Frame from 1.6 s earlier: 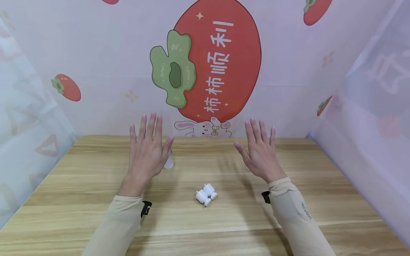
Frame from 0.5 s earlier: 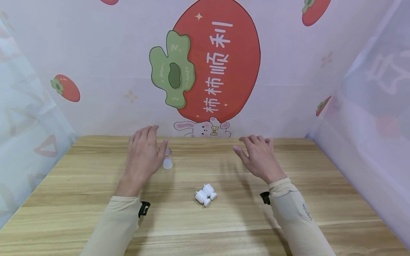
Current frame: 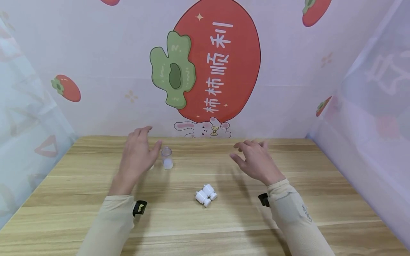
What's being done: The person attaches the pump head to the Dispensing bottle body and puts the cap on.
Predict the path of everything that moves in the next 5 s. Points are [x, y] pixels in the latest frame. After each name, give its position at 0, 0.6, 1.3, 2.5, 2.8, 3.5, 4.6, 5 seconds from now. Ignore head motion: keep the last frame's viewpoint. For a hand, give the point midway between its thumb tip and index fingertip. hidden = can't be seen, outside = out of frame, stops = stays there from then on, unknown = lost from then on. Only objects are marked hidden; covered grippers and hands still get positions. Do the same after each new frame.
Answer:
clear dispensing bottle body: hidden [147, 160] [147, 160] [147, 160] [147, 159] [147, 159] [143, 153] [142, 146]
left hand: [151, 135] [147, 141] [145, 149] [146, 157] [146, 158] [145, 160] [140, 153] [140, 147]
right hand: [230, 153] [222, 161] [219, 165] [213, 173] [210, 173] [207, 180] [206, 193] [206, 192]

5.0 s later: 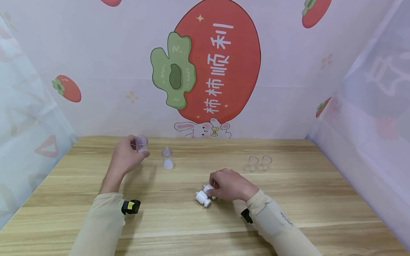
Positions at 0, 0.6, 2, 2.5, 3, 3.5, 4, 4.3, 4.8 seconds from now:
clear dispensing bottle body: [142, 146] [144, 141] [162, 141] [168, 143] [176, 147] [182, 147] [186, 150] [189, 151] [194, 155]
white pump head: [209, 191] [211, 188] [214, 172] [218, 167] [222, 162] [224, 156] [226, 153] stops
left hand: [141, 147] [143, 143] [160, 143] [166, 144] [175, 148] [180, 150] [185, 152] [187, 154] [191, 158]
right hand: [207, 192] [208, 191] [211, 176] [215, 171] [218, 166] [220, 160] [221, 156] stops

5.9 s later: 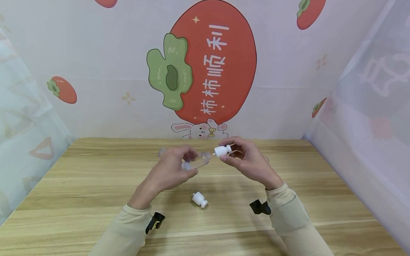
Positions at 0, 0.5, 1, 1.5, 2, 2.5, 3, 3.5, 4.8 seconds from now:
white pump head: [222, 151] [220, 153] [217, 155] stops
right hand: [217, 153] [216, 155] [213, 158] stops

